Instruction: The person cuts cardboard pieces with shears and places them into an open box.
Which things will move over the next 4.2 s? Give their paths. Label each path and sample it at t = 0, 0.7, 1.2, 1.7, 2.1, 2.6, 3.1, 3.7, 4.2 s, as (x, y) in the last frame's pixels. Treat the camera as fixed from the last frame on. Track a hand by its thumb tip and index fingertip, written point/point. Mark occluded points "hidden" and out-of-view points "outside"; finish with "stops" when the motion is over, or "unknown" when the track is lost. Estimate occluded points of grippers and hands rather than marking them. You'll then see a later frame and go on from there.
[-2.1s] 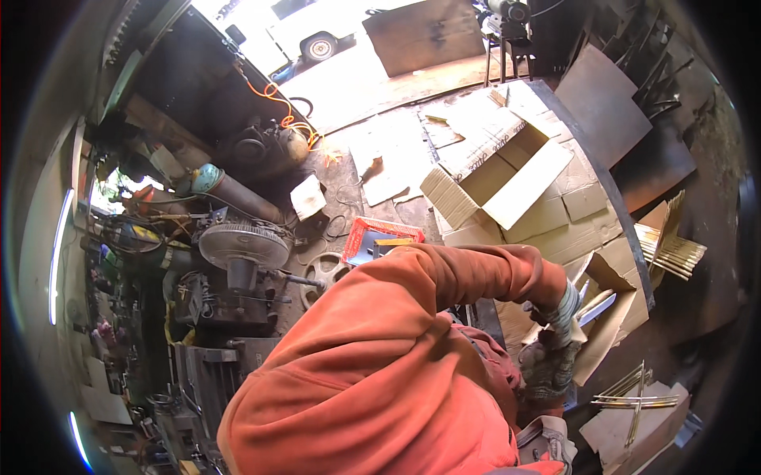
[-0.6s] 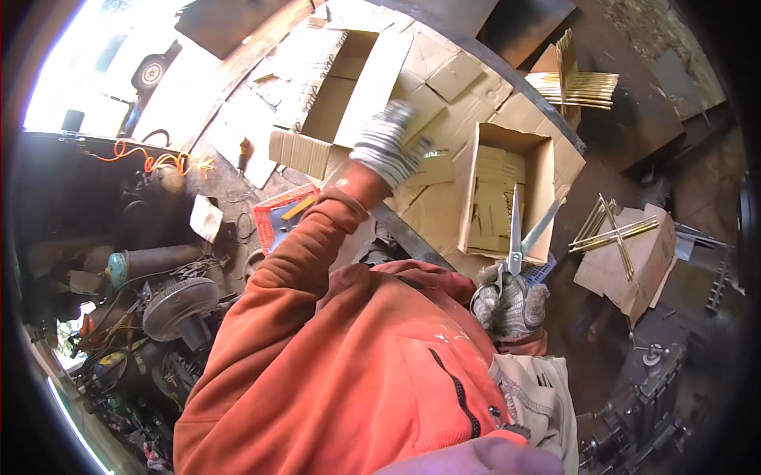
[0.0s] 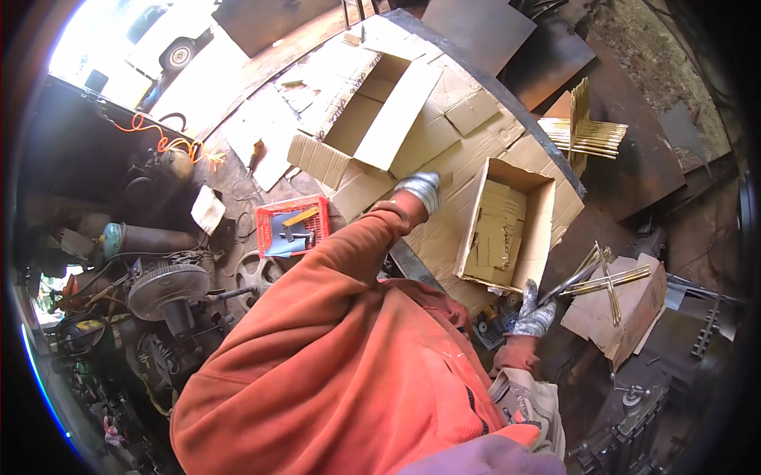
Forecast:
large metal shears: (559, 291) (569, 272) (563, 284) (557, 292) (565, 278) (460, 246) (398, 233) (385, 218) (381, 222)
empty cardboard box with open flaps: (366, 109) (360, 110) (330, 42) (319, 70) stops
cardboard box holding cut pieces: (508, 228) (507, 210) (516, 211) (520, 209) stops
large flattened cardboard sheet: (422, 137) (422, 137) (422, 137) (422, 137) (398, 133) (383, 155) (395, 179) (390, 179) (389, 184)
left hand: (436, 192)/(434, 177) (375, 153)/(352, 130) (338, 67)/(327, 44) (338, 108)/(310, 88) (334, 181)/(341, 198) (323, 203)/(328, 203) (334, 229)/(339, 229) (326, 235)/(331, 234) (327, 240)/(332, 238)
right hand: (530, 284)/(542, 287) (544, 261)/(537, 270) (540, 271)/(534, 275) (545, 275)/(538, 277) (562, 266)/(545, 277) (454, 287)/(461, 274) (402, 260)/(409, 265) (388, 259)/(391, 260) (394, 259)/(396, 268)

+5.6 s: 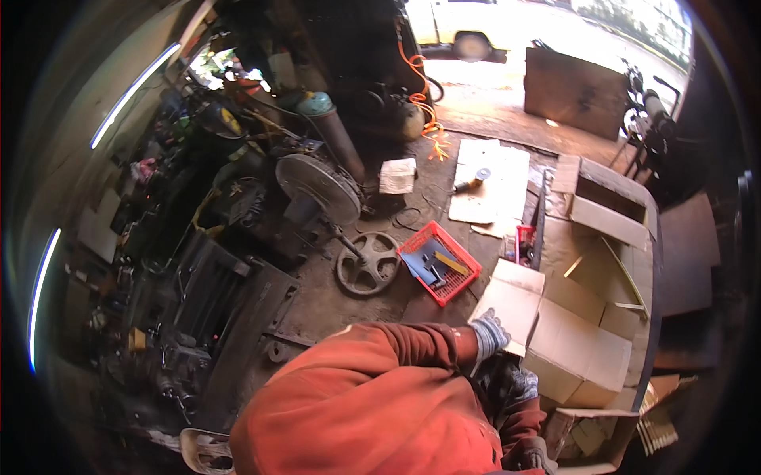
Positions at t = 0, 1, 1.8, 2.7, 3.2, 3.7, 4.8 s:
large metal shears: hidden (480, 375) hidden hidden (524, 394) (516, 408) (533, 392)
large flattened cardboard sheet: (559, 335) (557, 340) (557, 335) (591, 358) stops
wide cut cardboard panel: hidden hidden hidden (486, 117) (628, 297) (558, 357) (570, 342)
left hand: (494, 347)/(502, 338) (492, 344)/(500, 341) (500, 343)/(503, 339) (485, 113)/(490, 104) (560, 296)/(572, 302) (519, 310)/(526, 292) (559, 327)/(568, 303)
right hand: (497, 386)/(498, 377) (484, 364)/(489, 363) (487, 353)/(496, 350) (500, 371)/(489, 377) (501, 416)/(496, 409) (500, 414)/(489, 423) (511, 399)/(504, 414)

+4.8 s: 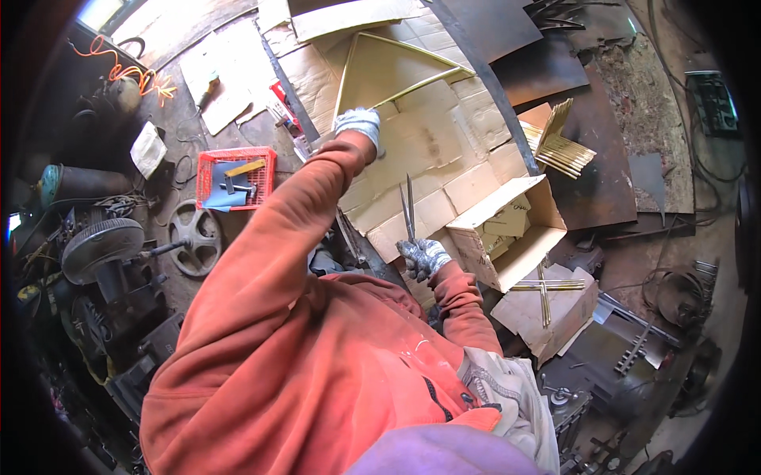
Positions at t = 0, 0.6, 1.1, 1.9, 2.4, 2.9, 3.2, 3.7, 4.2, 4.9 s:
large metal shears: (410, 220) (438, 218) (418, 217) (422, 203) (407, 231) (412, 231) (406, 238) (406, 214) (412, 197) (429, 200)
wide cut cardboard panel: (404, 148) (390, 172) (366, 183) (350, 205) (318, 208) (350, 243) (351, 252) (351, 252) (358, 238) (317, 41)
small cardboard offcut: hidden hidden hidden hidden (435, 208) (446, 220) (441, 233) (430, 230) (445, 222) hidden
left hand: (379, 145)/(370, 117) (379, 130)/(373, 130) (356, 143)/(352, 142) (361, 160)/(352, 163) (354, 156)/(343, 156) (394, 195)/(377, 188) (400, 207)/(383, 199) (399, 213)/(385, 206) (411, 209)/(393, 210) (266, 58)/(288, 48)
right hand: (396, 244)/(405, 258) (419, 257)/(428, 264) (399, 257)/(407, 259) (401, 256)/(399, 254) (399, 278)/(399, 274) (395, 277)/(396, 264) (386, 289)/(392, 266) (385, 260)/(390, 248) (394, 239)/(386, 232) (410, 232)/(406, 227)

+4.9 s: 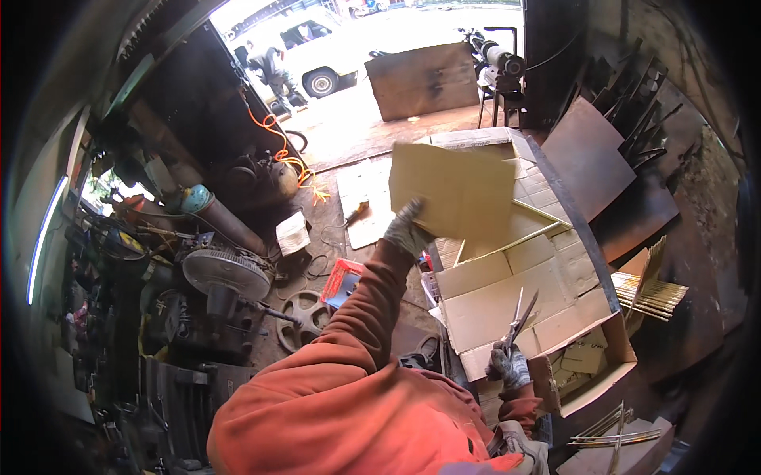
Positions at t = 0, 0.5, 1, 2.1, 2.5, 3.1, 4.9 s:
large metal shears: (516, 328) (499, 315) (517, 325) (522, 323) (520, 320) (529, 315) (484, 324)
wide cut cardboard panel: (452, 192) (493, 230) (499, 244) (508, 274) (504, 273) (501, 283) (511, 238)
small cardboard offcut: hidden hidden hidden hidden hidden (551, 312) (521, 330)
left hand: (419, 196)/(433, 193) (475, 247)/(481, 242) (480, 260)/(483, 253) (494, 289)/(496, 283) (494, 292)/(496, 287) (494, 305)/(495, 295) (449, 178)/(455, 178)
right hand: (494, 351)/(493, 348) (470, 352)/(479, 337) (511, 341)/(499, 336) (498, 340)/(497, 342) (494, 341)/(491, 350) (498, 328)/(486, 350) (475, 364)/(466, 358)

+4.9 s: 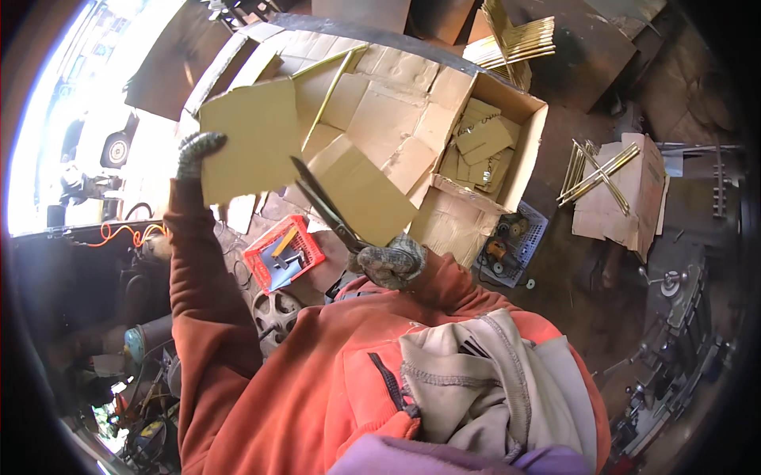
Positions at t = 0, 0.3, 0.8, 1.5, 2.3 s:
large metal shears: (333, 216) (383, 210) (454, 179) (501, 158) (410, 223)
large flattened cardboard sheet: (375, 125) (375, 125) (375, 125) (375, 125) (333, 168)
wide cut cardboard panel: (250, 140) (255, 100) (482, 163) stops
small cardboard offcut: (363, 190) (397, 180) (397, 180) (464, 114) (459, 153)
left hand: (190, 148)/(198, 138) (214, 105)/(230, 94) (382, 178)/(359, 151) (444, 130)/(428, 111) (321, 192)/(306, 183)
right hand: (364, 255)/(355, 256) (389, 227)/(388, 245) (492, 201)/(437, 205) (546, 224)/(461, 192) (412, 256)/(412, 256)

